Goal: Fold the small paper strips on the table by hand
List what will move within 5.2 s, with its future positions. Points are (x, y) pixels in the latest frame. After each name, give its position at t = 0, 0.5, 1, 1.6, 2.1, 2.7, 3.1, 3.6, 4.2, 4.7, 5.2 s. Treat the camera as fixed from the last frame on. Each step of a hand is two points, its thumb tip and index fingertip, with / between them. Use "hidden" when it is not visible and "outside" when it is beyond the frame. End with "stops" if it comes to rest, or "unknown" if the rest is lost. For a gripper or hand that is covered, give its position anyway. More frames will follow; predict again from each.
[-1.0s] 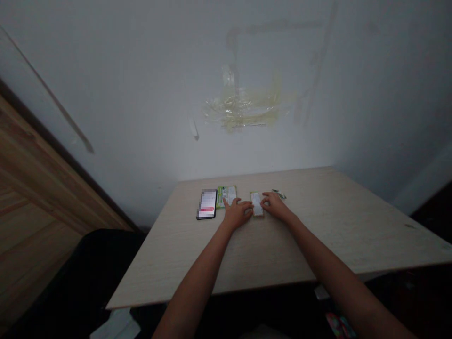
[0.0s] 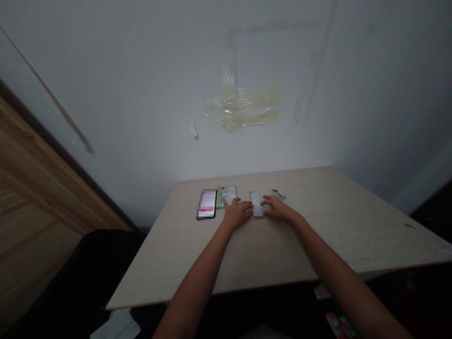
right hand: (265, 214)/(261, 206) (265, 218)/(261, 205) (265, 208)/(262, 206) (264, 205)/(262, 205) (264, 211)/(262, 205) (265, 218)/(262, 206) (265, 218)/(262, 207) (265, 205)/(262, 204) (264, 201)/(261, 200) (263, 200)/(260, 197) (263, 200)/(259, 194)

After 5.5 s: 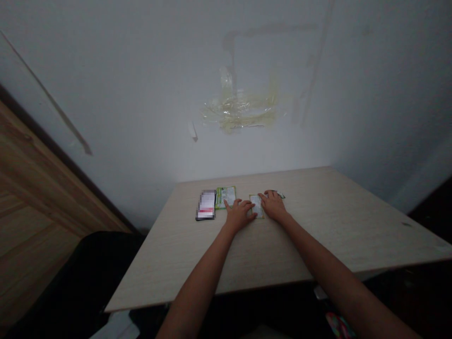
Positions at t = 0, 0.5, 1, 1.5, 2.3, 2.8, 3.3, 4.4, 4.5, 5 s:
right hand: (262, 201)/(259, 194) (263, 203)/(259, 200) (263, 208)/(261, 208) (262, 204)/(260, 203) (260, 199)/(257, 197) (261, 200)/(257, 195) (259, 202)/(258, 200) (263, 213)/(259, 204) stops

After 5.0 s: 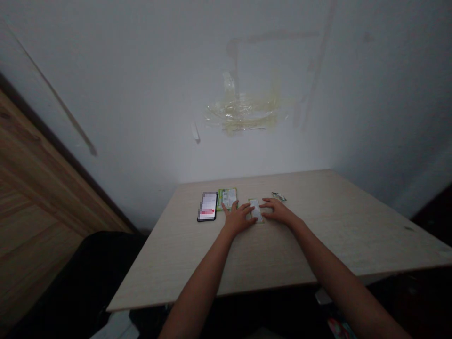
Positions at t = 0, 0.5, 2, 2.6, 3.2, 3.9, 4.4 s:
right hand: (264, 214)/(261, 207) (264, 223)/(260, 207) (264, 209)/(261, 209) (261, 203)/(259, 203) stops

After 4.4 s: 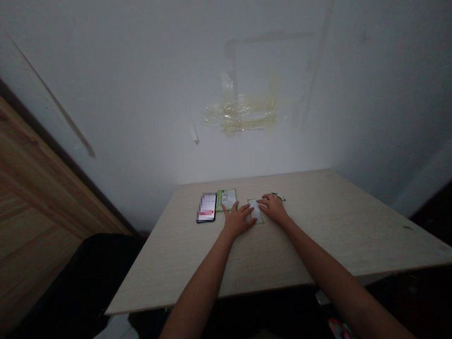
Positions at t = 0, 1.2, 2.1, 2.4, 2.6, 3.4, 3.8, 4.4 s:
right hand: (260, 205)/(257, 201) (263, 213)/(260, 207) (264, 224)/(260, 209) (265, 224)/(260, 211) (264, 218)/(261, 212) (264, 211)/(262, 211) (263, 208)/(261, 208) (261, 204)/(259, 203)

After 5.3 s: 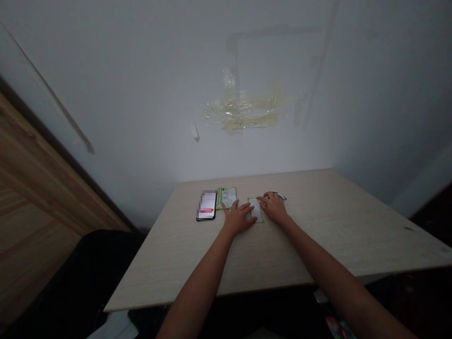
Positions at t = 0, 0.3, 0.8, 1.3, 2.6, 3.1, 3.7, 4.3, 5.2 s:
right hand: (261, 203)/(258, 198) (261, 203)/(258, 197) (260, 205)/(259, 201) (261, 208)/(259, 203) (264, 223)/(260, 207) (263, 219)/(262, 214) (264, 210)/(262, 210) (262, 204)/(259, 203) (260, 203)/(257, 198)

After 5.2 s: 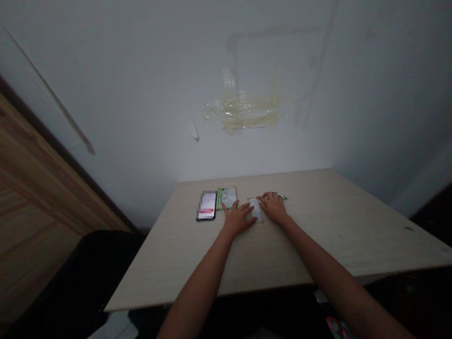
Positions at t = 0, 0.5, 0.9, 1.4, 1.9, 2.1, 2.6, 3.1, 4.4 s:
right hand: (260, 203)/(257, 198) (261, 205)/(259, 201) (261, 208)/(259, 203) (263, 215)/(259, 206) (264, 223)/(259, 208) (263, 223)/(258, 209) (261, 217)/(257, 212) (258, 217)/(257, 212) (264, 217)/(259, 204)

